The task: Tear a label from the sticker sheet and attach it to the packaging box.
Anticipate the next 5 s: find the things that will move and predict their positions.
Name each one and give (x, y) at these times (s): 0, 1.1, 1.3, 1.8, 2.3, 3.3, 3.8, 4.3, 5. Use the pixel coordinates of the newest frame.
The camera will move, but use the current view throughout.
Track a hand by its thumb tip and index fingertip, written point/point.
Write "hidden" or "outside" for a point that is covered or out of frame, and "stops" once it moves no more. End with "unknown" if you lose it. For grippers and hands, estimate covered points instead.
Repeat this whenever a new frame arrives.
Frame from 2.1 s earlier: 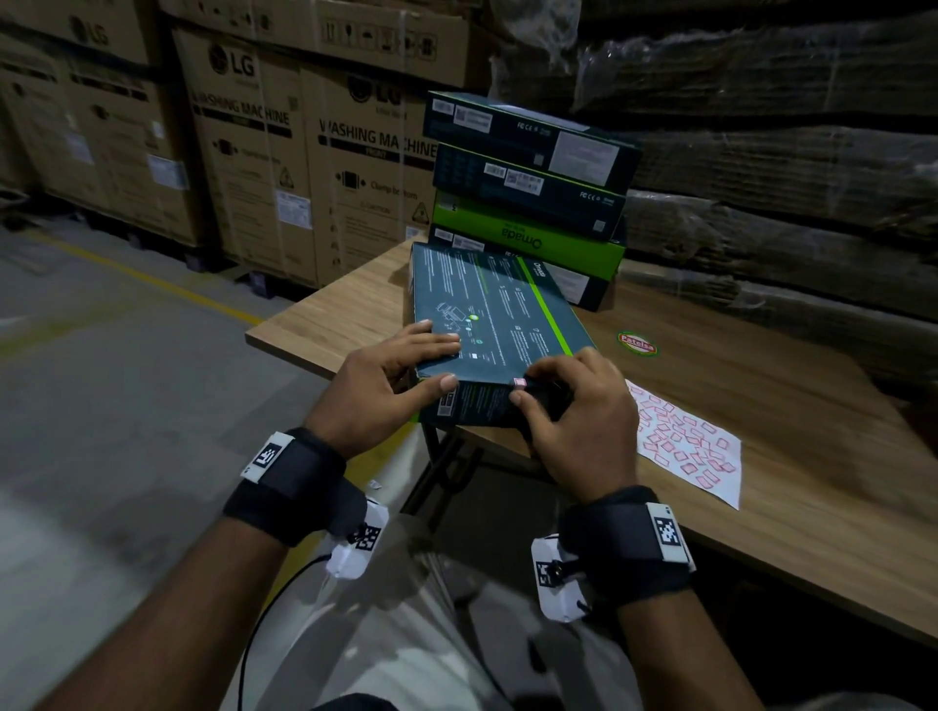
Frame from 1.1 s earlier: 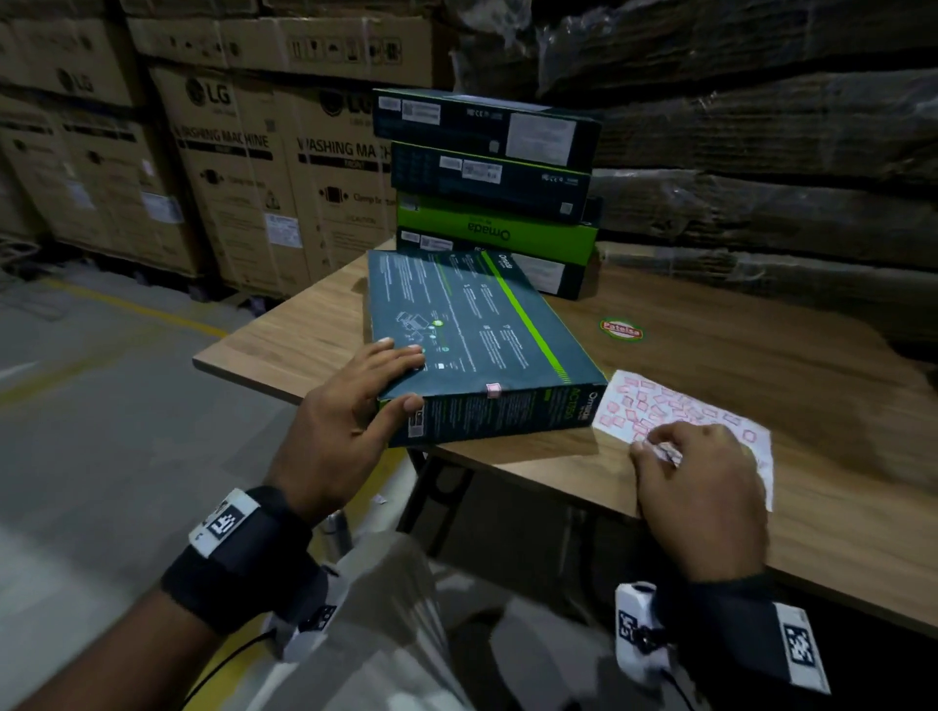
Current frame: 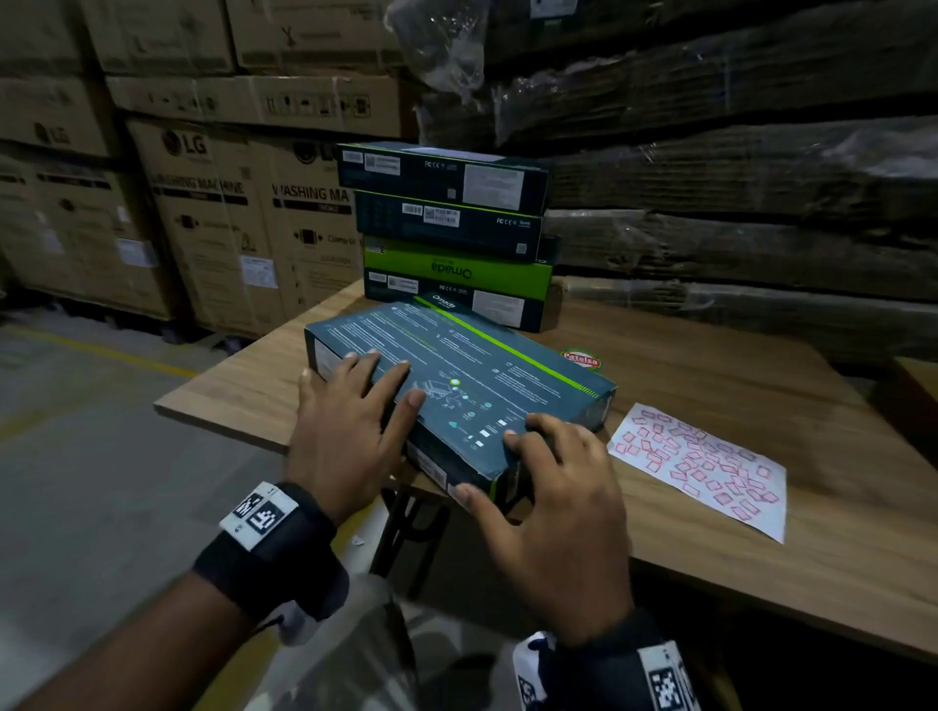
teal and green Omada box: (462, 388) (438, 386) (451, 392) (462, 408) (445, 401) (456, 403) stops
white sheet of red stickers: (703, 468) (703, 468) (703, 468) (703, 468) (703, 468) (680, 455) (676, 459) (682, 457) (668, 465)
left hand: (416, 389)/(406, 362) (393, 451)/(357, 397) (424, 463)/(389, 424) (380, 403)/(395, 383) (391, 460)/(371, 397) (431, 472)/(429, 430) (433, 469)/(440, 408) (427, 475)/(437, 408) (429, 476)/(438, 408)
right hand: (463, 491)/(507, 451) (554, 472)/(597, 416) (540, 476)/(562, 418) (497, 495)/(557, 402) (536, 464)/(564, 428) (665, 483)/(676, 464) (698, 492)/(678, 455) (657, 479)/(645, 466) (713, 487)/(682, 454)

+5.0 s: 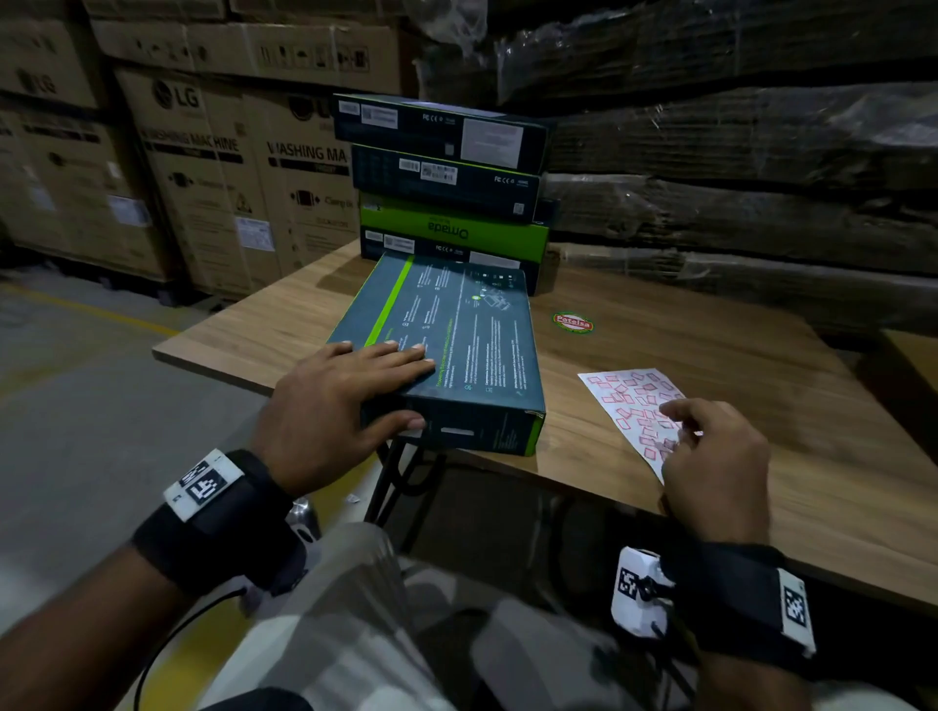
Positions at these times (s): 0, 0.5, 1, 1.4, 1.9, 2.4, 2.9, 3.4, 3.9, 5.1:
teal and green Omada box: (444, 349) (445, 348) (445, 350) (445, 350) (445, 351) (446, 351) (446, 351) (446, 349) (446, 347) (412, 329)
white sheet of red stickers: (648, 413) (648, 407) (646, 407) (646, 406) (642, 404) (640, 404) (638, 401) (636, 409) (618, 401) (603, 410)
left hand: (419, 418)/(430, 357) (419, 418)/(430, 357) (420, 418)/(430, 357) (419, 417)/(431, 357) (419, 418)/(429, 357) (421, 419)/(430, 358) (418, 419)/(430, 356) (420, 417)/(429, 356) (418, 421)/(412, 350) (404, 441)/(403, 350)
right hand: (691, 440)/(664, 409) (649, 439)/(649, 441) (662, 439)/(659, 444) (666, 448)/(663, 438) (666, 446)/(664, 436) (667, 447)/(663, 444) (669, 433)/(662, 442) (676, 423)/(664, 427) (649, 414)/(652, 416) (451, 393)/(436, 391)

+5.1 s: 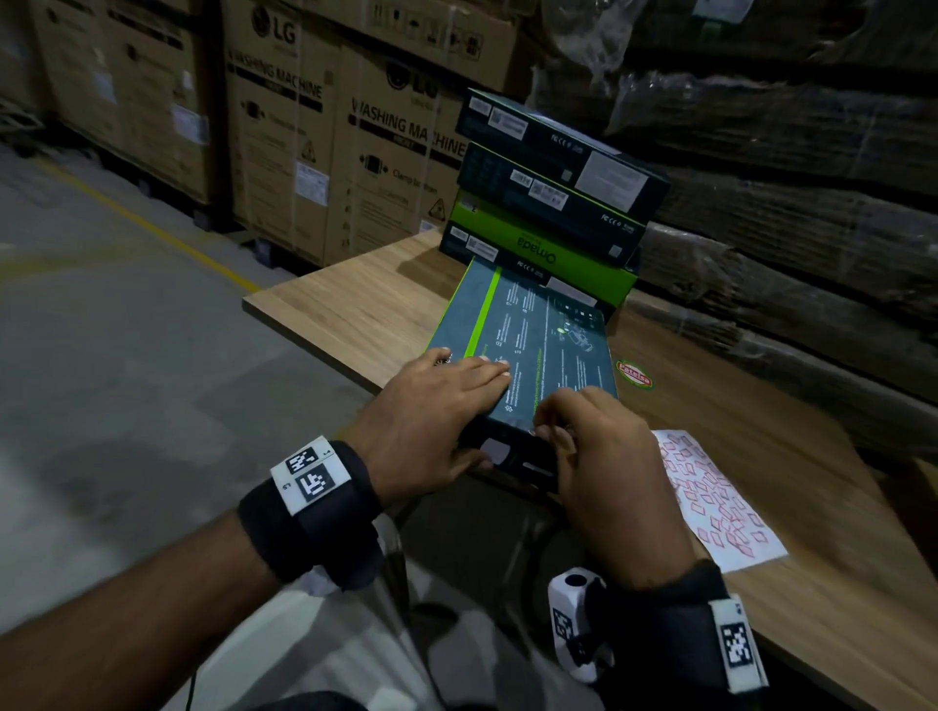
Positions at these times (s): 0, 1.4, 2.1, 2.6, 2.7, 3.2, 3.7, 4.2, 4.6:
right hand: (552, 435)/(542, 431) (528, 441)/(530, 428) (517, 442)/(527, 414) (524, 436)/(541, 410) (523, 436)/(539, 410) (538, 462)/(540, 431) (533, 468)/(522, 436) (531, 471)/(524, 427) (527, 475)/(523, 425)

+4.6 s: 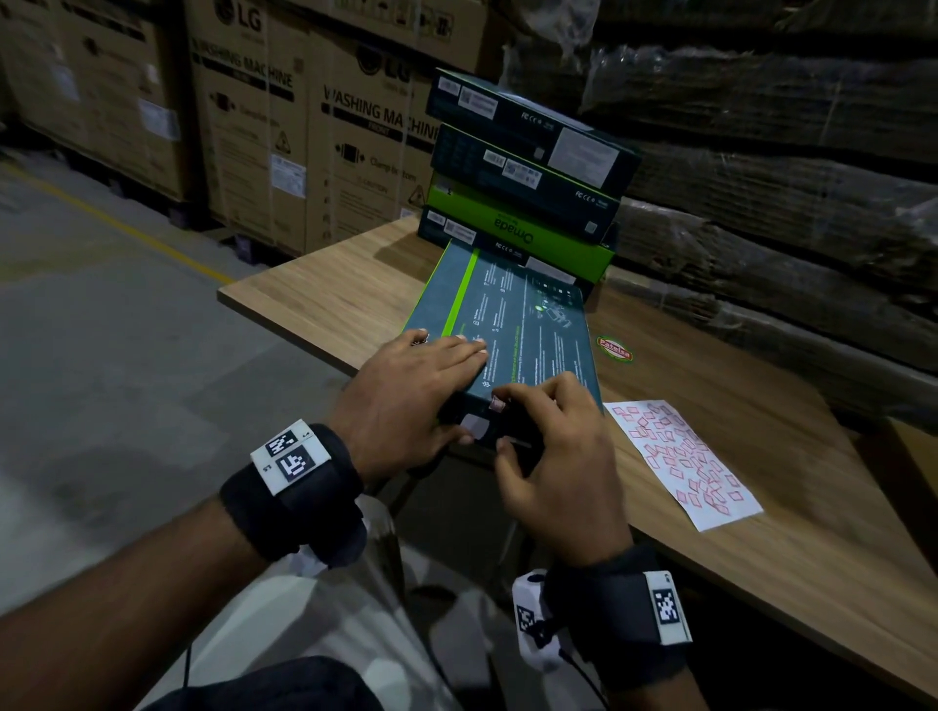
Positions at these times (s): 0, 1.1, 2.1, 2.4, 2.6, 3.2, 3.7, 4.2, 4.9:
teal and green Omada box: (503, 340) (502, 343) (502, 339) (503, 342) (506, 342) (508, 351) (513, 355) (500, 352) (540, 286)
small red and white label: (497, 403) (497, 401) (499, 402) (499, 404) (499, 404) (499, 404) (499, 404) (499, 404) (602, 320)
left hand: (466, 447)/(476, 355) (464, 445)/(477, 355) (483, 399)/(492, 381) (468, 395)/(475, 364) (461, 392)/(471, 364) (434, 387)/(441, 336) (408, 367)/(432, 331) (400, 431)/(414, 347) (420, 275)/(378, 158)
right hand: (506, 446)/(500, 398) (497, 408)/(508, 389) (518, 409)/(519, 406) (532, 420)/(531, 412) (532, 420)/(531, 418) (577, 434)/(578, 417) (606, 444)/(598, 425) (516, 485)/(566, 408) (553, 402)/(606, 359)

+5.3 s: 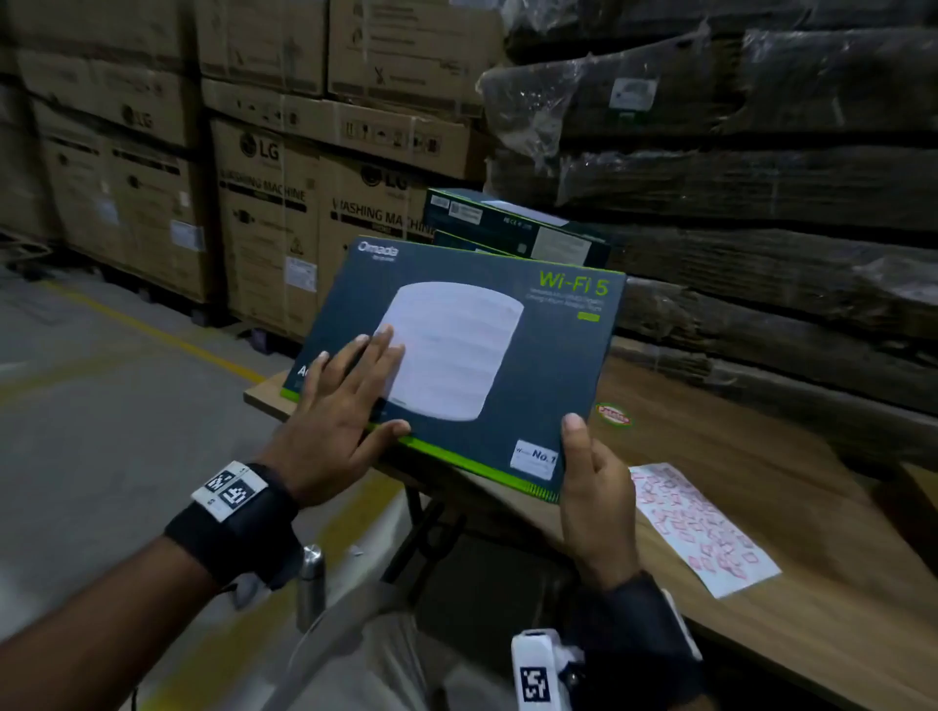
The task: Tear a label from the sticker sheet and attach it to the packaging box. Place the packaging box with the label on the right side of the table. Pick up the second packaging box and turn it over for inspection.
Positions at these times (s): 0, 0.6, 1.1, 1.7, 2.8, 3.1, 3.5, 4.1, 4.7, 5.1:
teal and green Omada box: (462, 359) (421, 399) (620, 368) (782, 438) (779, 445) (783, 435) stops
left hand: (406, 419)/(396, 344) (392, 457)/(387, 377) (494, 416)/(485, 325) (550, 475)/(538, 435) (542, 480)/(536, 475) (544, 424)/(540, 407) (544, 265)/(538, 246) (527, 277)/(554, 219) (522, 267)/(531, 232) (503, 266)/(524, 223)
right hand: (577, 421)/(551, 457) (510, 411)/(503, 431) (771, 425)/(735, 428) (926, 465)/(886, 474) (768, 493)/(789, 455) (752, 468)/(785, 451) (657, 387)/(664, 388) (644, 369)/(642, 374) (637, 362)/(634, 368) (645, 355)/(642, 357)

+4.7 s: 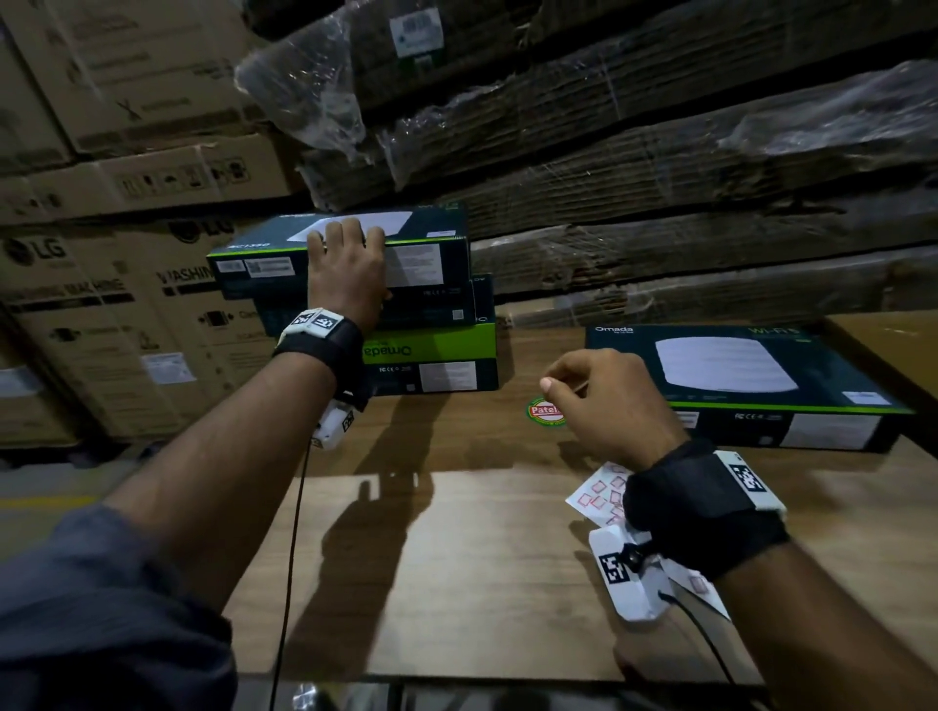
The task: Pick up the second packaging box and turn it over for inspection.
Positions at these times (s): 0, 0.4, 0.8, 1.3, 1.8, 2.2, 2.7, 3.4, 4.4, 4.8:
teal and green Omada box: (340, 252) (343, 269) (351, 388) (362, 524) (325, 579) (370, 591) (385, 585) (356, 500) (386, 583) (377, 598)
left hand: (374, 298)/(365, 253) (344, 315)/(341, 257) (269, 448)/(255, 385) (208, 601)/(175, 501) (259, 708)/(112, 523) (313, 705)/(210, 595) outside/(219, 606) (378, 642)/(310, 536) (300, 679)/(261, 578) outside/(283, 654)
right hand: (543, 375)/(543, 380) (547, 371)/(545, 371) (531, 409)/(573, 260) (526, 495)/(496, 377) (473, 550)/(462, 417) (484, 562)/(484, 453) (489, 591)/(503, 489) (444, 599)/(502, 566) (487, 606)/(502, 504) (468, 597)/(498, 509)

